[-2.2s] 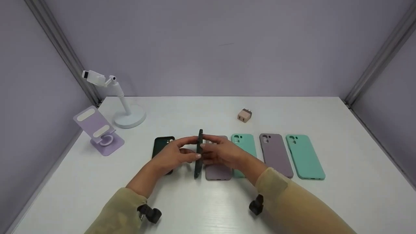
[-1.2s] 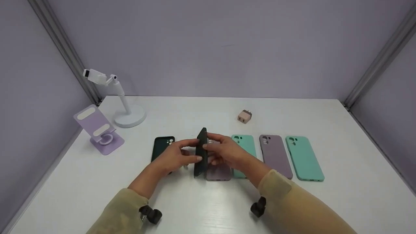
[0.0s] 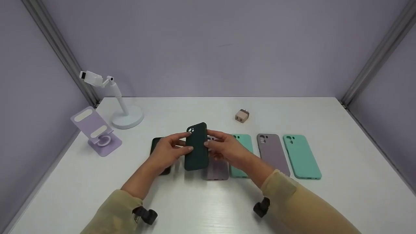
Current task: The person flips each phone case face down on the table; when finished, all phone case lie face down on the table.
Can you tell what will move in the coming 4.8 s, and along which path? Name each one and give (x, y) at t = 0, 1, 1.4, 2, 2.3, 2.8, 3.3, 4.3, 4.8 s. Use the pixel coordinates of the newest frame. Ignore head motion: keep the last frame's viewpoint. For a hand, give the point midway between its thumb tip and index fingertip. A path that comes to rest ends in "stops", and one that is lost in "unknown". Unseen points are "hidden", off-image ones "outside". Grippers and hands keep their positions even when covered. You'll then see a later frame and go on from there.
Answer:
dark green phone case: (196, 147) (192, 150) (190, 151) (189, 153) (189, 154) (189, 155) stops
left hand: (192, 139) (189, 141) (187, 143) (186, 145) (186, 145) stops
right hand: (205, 136) (203, 140) (200, 143) (199, 145) (198, 145) (197, 148) stops

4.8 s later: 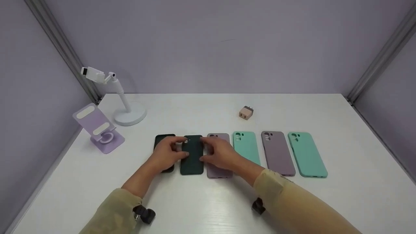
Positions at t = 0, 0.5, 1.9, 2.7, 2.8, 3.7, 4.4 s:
left hand: (187, 144) (169, 136) (158, 144) (157, 143) (157, 143) (161, 137) (164, 136)
right hand: (201, 147) (201, 139) (172, 149) (172, 150) (172, 150) (172, 151) (172, 145)

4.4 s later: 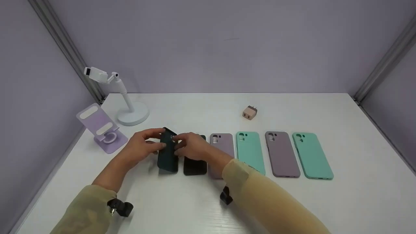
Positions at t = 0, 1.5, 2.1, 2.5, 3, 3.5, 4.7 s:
dark green phone case: (168, 151) (178, 151) (180, 151) (181, 151) (179, 147) (176, 146) (169, 153)
left hand: (166, 136) (180, 141) (182, 145) (183, 146) (180, 141) (175, 138) (168, 144)
right hand: (174, 145) (181, 136) (181, 136) (183, 137) (185, 133) (185, 133) (180, 143)

